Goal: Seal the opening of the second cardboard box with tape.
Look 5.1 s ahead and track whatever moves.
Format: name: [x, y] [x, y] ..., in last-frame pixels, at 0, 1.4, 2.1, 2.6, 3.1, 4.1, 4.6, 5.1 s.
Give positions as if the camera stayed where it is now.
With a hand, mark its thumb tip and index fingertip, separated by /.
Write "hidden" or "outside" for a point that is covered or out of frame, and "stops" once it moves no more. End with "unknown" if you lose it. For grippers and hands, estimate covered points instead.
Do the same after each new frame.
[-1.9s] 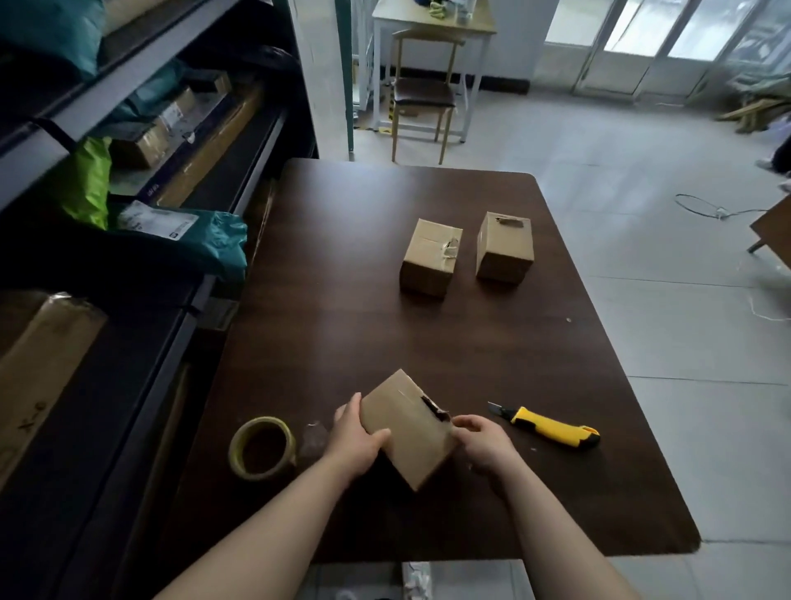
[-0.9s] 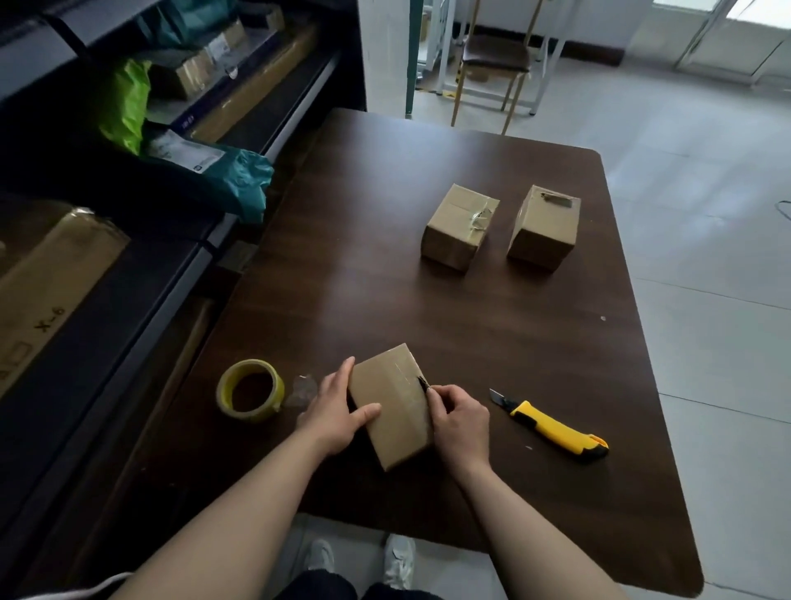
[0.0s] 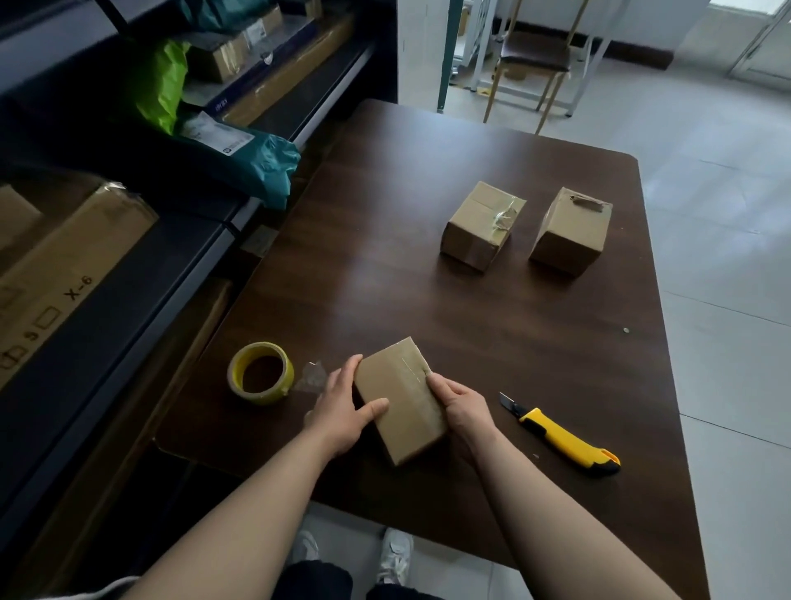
flat cardboard box with shipping label: [402, 400] [428, 415] [421, 418] stops
yellowish roll of clear tape: [261, 372] [261, 372] [261, 372] [266, 370] [328, 338] [351, 354] [349, 358] [337, 373]
left hand: [385, 398]/[359, 353] [428, 378]/[379, 373] [362, 360]/[345, 339] [256, 381]/[264, 374] [292, 361]/[297, 342] [304, 366]/[300, 366] [300, 365]/[296, 361] [296, 348]/[287, 339]
right hand: [423, 376]/[420, 378] [443, 373]/[447, 404] [467, 366]/[488, 368] [410, 351]/[422, 343] [321, 357]/[323, 338] [329, 394]/[336, 370] [340, 393]/[341, 368] [340, 391]/[341, 366]

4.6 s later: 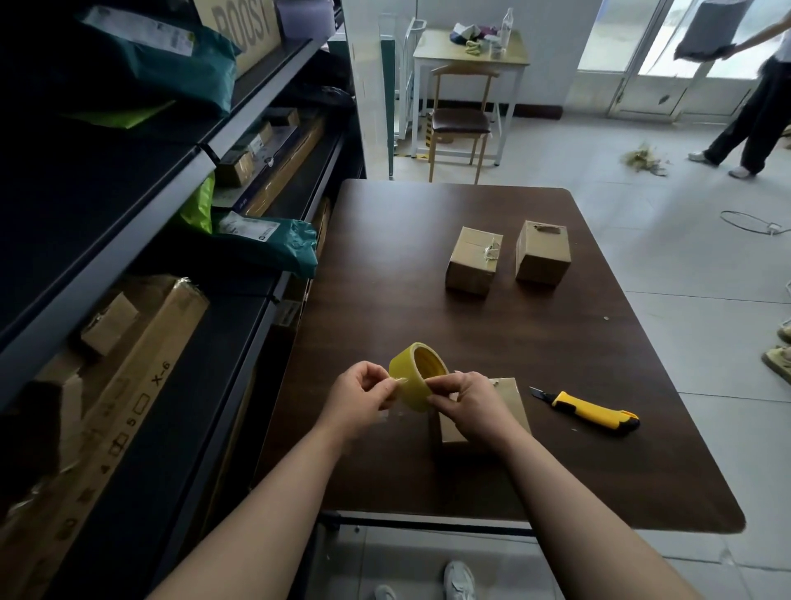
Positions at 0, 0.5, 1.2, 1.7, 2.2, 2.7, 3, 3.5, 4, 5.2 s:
yellowish roll of clear tape: [418, 376] [413, 389] [418, 381] [452, 388] [537, 369] [551, 385] [546, 392] [539, 391] [536, 394] [534, 406]
left hand: [394, 382]/[391, 379] [391, 368]/[386, 361] [397, 368]/[388, 352] [419, 358]/[418, 359] [474, 350]/[471, 352] [457, 370]/[455, 370] [448, 373]/[448, 373] [445, 377]/[445, 377] [441, 381]/[439, 382] [490, 373]/[421, 377]
right hand: [430, 397]/[423, 379] [430, 394]/[422, 378] [427, 380]/[415, 367] [458, 373]/[460, 380] [528, 345]/[537, 354] [531, 362]/[546, 371] [522, 369]/[539, 375] [516, 370]/[532, 373] [515, 374]/[531, 375] [513, 377]/[530, 385]

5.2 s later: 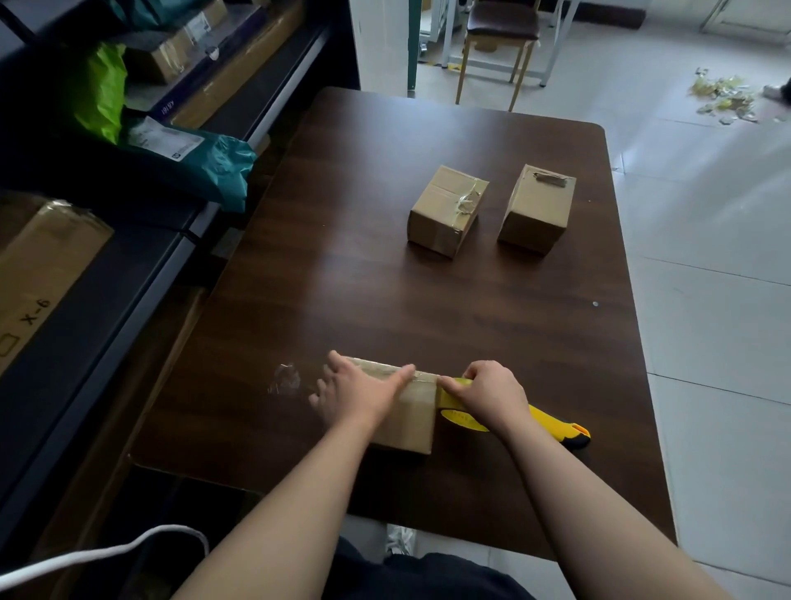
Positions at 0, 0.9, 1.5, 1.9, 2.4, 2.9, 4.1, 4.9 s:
flat cardboard box with shipping label: [391, 408] [388, 376] [388, 366] [384, 376] [393, 379] [421, 365] stops
yellowish roll of clear tape: [463, 405] [442, 430] [432, 446] [431, 446] [429, 435] [428, 434] [396, 440] [390, 430]
yellow and black utility knife: [548, 423] [548, 423] [548, 423] [548, 423] [548, 423] [504, 410] [495, 409] [485, 427]
left hand: [409, 363]/[333, 353] [373, 318]/[352, 294] [384, 342]/[372, 307] [384, 406]/[367, 371] [382, 399]/[351, 386] [426, 413]/[376, 395] [408, 399]/[406, 404] [403, 390]/[401, 396]
right hand: [440, 371]/[463, 380] [446, 407]/[444, 427] [438, 435]/[432, 447] [435, 435]/[434, 439] [480, 404]/[486, 393] [486, 407]/[490, 385] [478, 388]/[461, 385] [475, 418]/[473, 416]

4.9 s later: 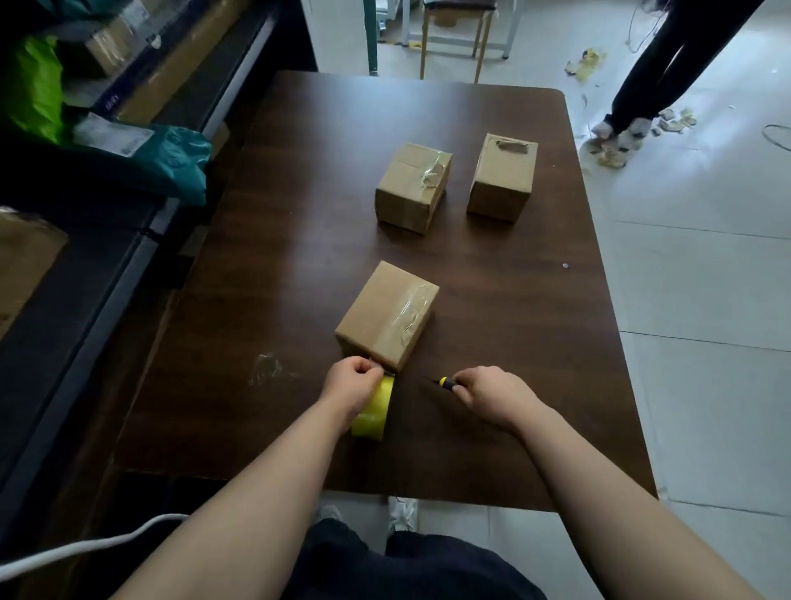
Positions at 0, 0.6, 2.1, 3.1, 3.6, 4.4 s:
flat cardboard box with shipping label: [388, 315] [390, 307] [409, 311] [421, 308] [409, 323] [395, 358]
yellowish roll of clear tape: [373, 407] [369, 414] [297, 343] [303, 347] stops
yellow and black utility knife: [460, 390] [501, 400] stops
left hand: [383, 367]/[381, 373] [383, 373]/[377, 377] [339, 363]/[331, 347] [422, 288]/[382, 276] [370, 286]/[371, 288] [307, 364]/[317, 351]
right hand: [455, 386]/[454, 385] [393, 359]/[395, 324] [473, 322]/[455, 277] [441, 295]/[462, 289] [462, 309]/[456, 315] [432, 347]/[432, 360]

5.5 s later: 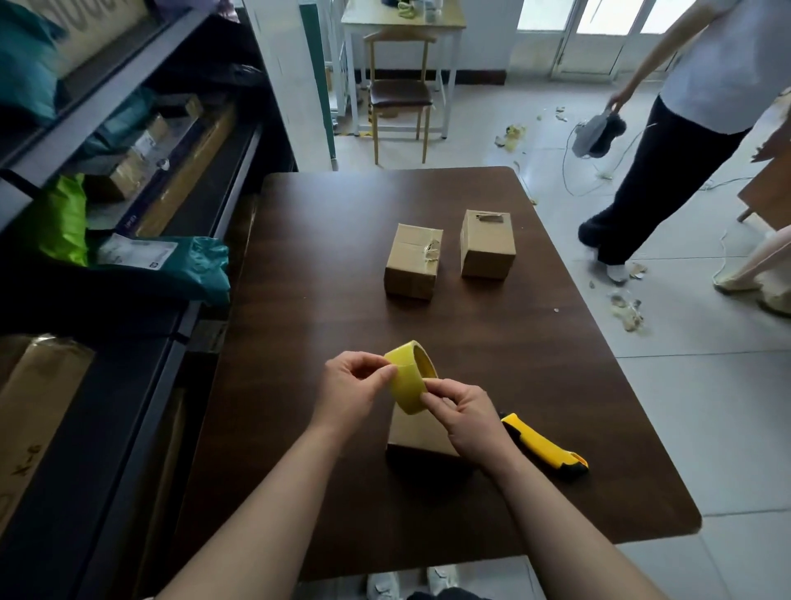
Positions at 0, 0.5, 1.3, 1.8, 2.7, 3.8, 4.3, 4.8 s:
yellowish roll of clear tape: [412, 376] [420, 373] [418, 387] [485, 388] [521, 417] [514, 419] [511, 423] [504, 433]
left hand: [394, 366]/[390, 360] [397, 368]/[396, 375] [395, 357]/[392, 365] [392, 346]/[392, 357] [392, 373]/[389, 384] [391, 376]/[387, 387] [388, 377]/[391, 373] [448, 401]/[412, 352]
right hand: [421, 394]/[414, 377] [429, 390]/[422, 373] [428, 378]/[424, 385] [475, 356]/[492, 380] [500, 380]/[513, 396] [493, 385]/[507, 398] [493, 389]/[506, 406] [494, 396]/[505, 420]

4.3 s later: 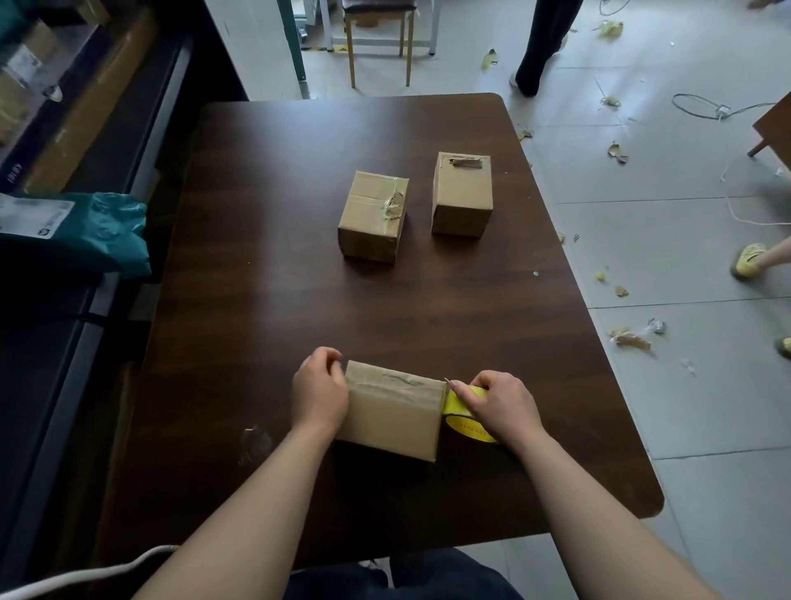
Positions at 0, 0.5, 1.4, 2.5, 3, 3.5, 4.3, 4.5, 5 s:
flat cardboard box with shipping label: [391, 411] [392, 407] [424, 387] [383, 388] [347, 388] [331, 398] [378, 388] [370, 393] [364, 399]
yellowish roll of clear tape: [471, 413] [462, 424] [503, 379] [453, 381] [405, 379] [387, 386] [432, 375] [438, 377] [439, 382]
left hand: [335, 363]/[340, 357] [400, 393]/[362, 334] [411, 437]/[414, 340] [355, 440]/[352, 342] [321, 442]/[315, 341] [344, 436]/[353, 328] [341, 444]/[333, 343] [325, 445]/[319, 351] [317, 448]/[313, 359]
right hand: [452, 376]/[468, 392] [453, 384]/[465, 409] [477, 349]/[502, 369] [422, 354]/[451, 369] [375, 355]/[402, 366] [359, 355]/[383, 369] [409, 349]/[430, 362] [411, 353]/[437, 365] [409, 359]/[437, 369]

